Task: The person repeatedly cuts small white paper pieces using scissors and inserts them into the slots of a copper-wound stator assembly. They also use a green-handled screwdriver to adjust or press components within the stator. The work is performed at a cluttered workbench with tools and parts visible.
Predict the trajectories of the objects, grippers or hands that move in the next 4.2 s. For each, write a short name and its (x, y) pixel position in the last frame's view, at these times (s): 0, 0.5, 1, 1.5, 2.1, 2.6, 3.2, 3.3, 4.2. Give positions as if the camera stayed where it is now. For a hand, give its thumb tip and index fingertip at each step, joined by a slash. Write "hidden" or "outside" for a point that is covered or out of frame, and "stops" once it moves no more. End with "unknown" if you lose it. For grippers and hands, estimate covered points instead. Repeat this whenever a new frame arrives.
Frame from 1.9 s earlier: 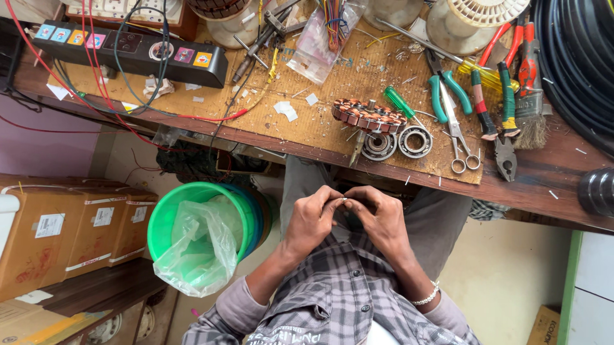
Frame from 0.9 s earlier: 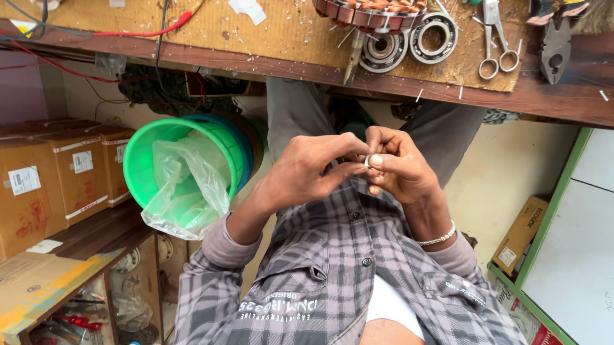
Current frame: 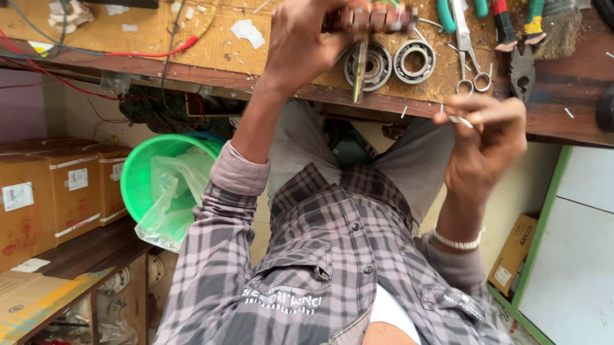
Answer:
copper-wound stator with shaft: (369, 17) outside outside (375, 1) (380, 3) (379, 7) (379, 12) (378, 15) (376, 4)
small white paper piece: (461, 121) (378, 38) (380, 32) (402, 7) (396, 2) (385, 9) (389, 14) (387, 16) outside
left hand: (356, 34)/outside (363, 18)/outside (378, 12)/outside (380, 16)/outside (381, 24)/outside unknown
right hand: (460, 121)/(472, 117) (379, 38)/(387, 39) (378, 36)/(395, 32) (408, 7)/(423, 5) (408, 2)/outside (394, 11)/(397, 2) (400, 20)/(389, 11) (400, 21)/(387, 10) (403, 7)/outside

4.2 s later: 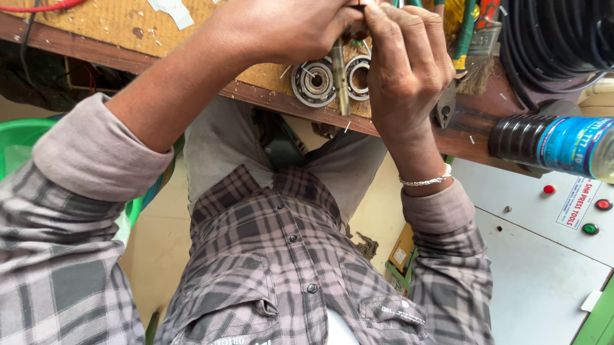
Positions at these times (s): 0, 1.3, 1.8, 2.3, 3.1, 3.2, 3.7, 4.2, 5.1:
copper-wound stator with shaft: (345, 10) (329, 65) (344, 61) (346, 63) (339, 58) (337, 57) (335, 54) (333, 52) (348, 58)
small white paper piece: (366, 3) (338, 87) (350, 89) (340, 86) (342, 82) (341, 83) (342, 78) hidden hidden
left hand: (357, 17)/(354, 15) (342, 97)/(326, 49) (348, 104)/(347, 51) (337, 73)/(341, 56) (345, 89)/(333, 44) (344, 90)/(332, 47) (344, 86)/(330, 45) (343, 84)/(327, 47) (350, 82)/(347, 46)
right hand: (377, 24)/(373, 6) (333, 85)/(344, 51) (354, 87)/(367, 45) (349, 89)/(361, 51) (335, 84)/(358, 43) (334, 83)/(356, 44) (336, 76)/(357, 36) (334, 79)/(351, 39) (345, 82)/(364, 47)

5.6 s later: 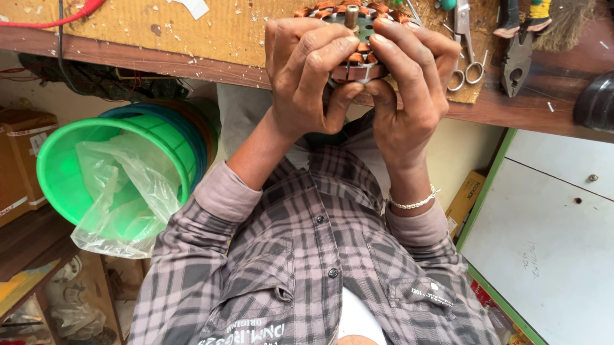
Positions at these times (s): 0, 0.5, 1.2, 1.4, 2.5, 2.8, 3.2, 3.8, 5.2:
copper-wound stator with shaft: (355, 46) (347, 41) (393, 26) (387, 37) (354, 61) stops
steel scissors: (462, 27) (462, 27) (462, 27) (462, 27) (455, 20) (468, 50) (463, 98) (328, 162) (324, 136)
small white paper piece: hidden hidden outside outside outside (237, 21) (232, 86) (311, 121) (261, 111)
left hand: (366, 83)/(350, 40) (368, 80)/(353, 36) (361, 45)/(375, 8) (366, 59)/(381, 21) (240, 3)/outside (258, 72)/(229, 31) (230, 82)/(220, 78) (303, 115)/(307, 110) (260, 120)/(248, 95)
right hand: (357, 80)/(376, 36) (358, 78)/(375, 38) (374, 86)/(401, 51) (379, 72)/(389, 53) (453, 70)/(476, 68) (459, 108)/(480, 91) (440, 144)/(467, 107) (330, 224)/(311, 175) (320, 209)/(311, 159)

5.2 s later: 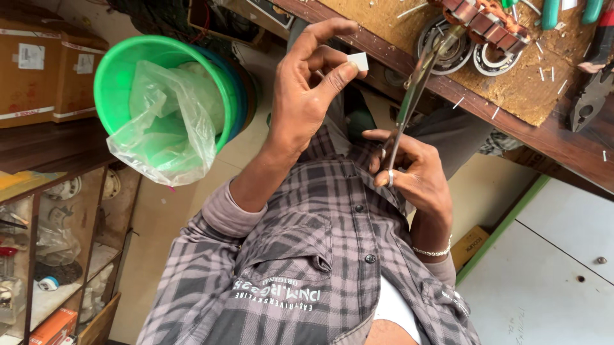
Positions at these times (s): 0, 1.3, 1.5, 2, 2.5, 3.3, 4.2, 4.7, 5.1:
steel scissors: (408, 103) (456, 165) (585, 98) (578, 41) stops
small white paper piece: (358, 62) (365, 47) (370, 70) (407, 108) (422, 114) (420, 110) (427, 129) (424, 135) (421, 139)
left hand: (356, 68)/(352, 43) (358, 51)/(364, 37) (365, 72)/(365, 68) (393, 103)/(398, 100) (408, 117)/(413, 114) (420, 111)/(425, 101) (415, 128)/(414, 125) (429, 115)/(429, 114) (424, 122)/(429, 113)
right hand: (369, 182)/(368, 136) (430, 185)/(433, 163) (546, 123)/(582, 113) (455, 120)/(465, 99) (424, 121)/(433, 119) (439, 118)/(441, 114) (425, 131)/(449, 131) (430, 115)/(440, 111) (419, 125)/(428, 117)

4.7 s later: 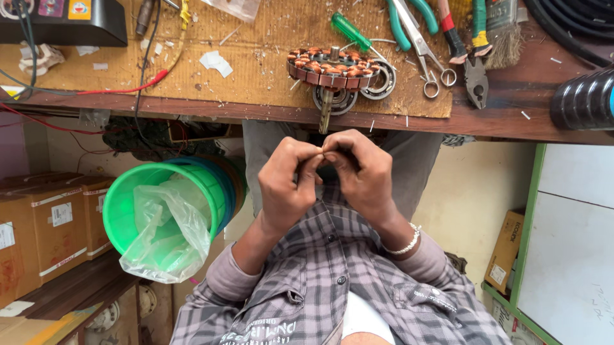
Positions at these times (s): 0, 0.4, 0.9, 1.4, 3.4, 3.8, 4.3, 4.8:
copper-wound stator with shaft: (332, 69) (332, 69) (332, 69) (334, 75) (335, 42) (331, 48) stops
small white paper piece: (326, 168) (328, 171) (330, 176) (377, 111) (345, 43) (329, 41) (338, 44) (333, 53)
left hand: (319, 154)/(317, 153) (319, 160)/(318, 152) (319, 178)/(317, 171) (328, 89)/(344, 61) (337, 57)/(331, 32) (340, 53)/(333, 39) (333, 49)/(324, 55) (339, 61)/(324, 53)
right hand: (326, 151)/(330, 146) (326, 160)/(328, 152) (336, 171)/(336, 169) (384, 114)/(387, 110) (364, 42)/(354, 36) (346, 42)/(338, 35) (347, 43)/(343, 38) (351, 57)/(342, 55)

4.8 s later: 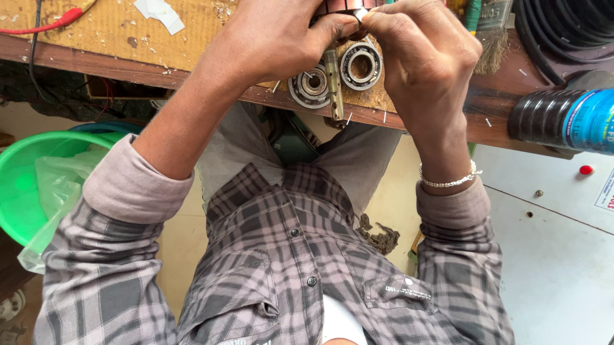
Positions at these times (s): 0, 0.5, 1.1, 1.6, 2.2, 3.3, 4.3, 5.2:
copper-wound stator with shaft: (343, 8) (363, 5) (353, 37) (338, 59) (337, 56) (326, 59) (340, 33) (340, 33)
steel scissors: (425, 33) (425, 33) (425, 33) (425, 33) (425, 33) (425, 33) (436, 29) (446, 80)
small white paper piece: (360, 14) (377, 15) (360, 55) (348, 83) (344, 82) hidden hidden hidden
small white paper piece: hidden hidden hidden hidden hidden (190, 23) (190, 23) (164, 74)
left hand: (354, 25)/(335, 10) (363, 19)/(355, 5) (349, 59)/(361, 23) (342, 92)/(333, 45) (347, 86)/(328, 49) (325, 84)/(318, 49) unknown
right hand: (380, 24)/(374, 20) (376, 24)/(382, 15) (355, 52)/(367, 40) (341, 86)/(356, 47) (336, 88)/(359, 36) (327, 82)/(341, 45) (443, 82)/(455, 69) (438, 138)/(457, 111)

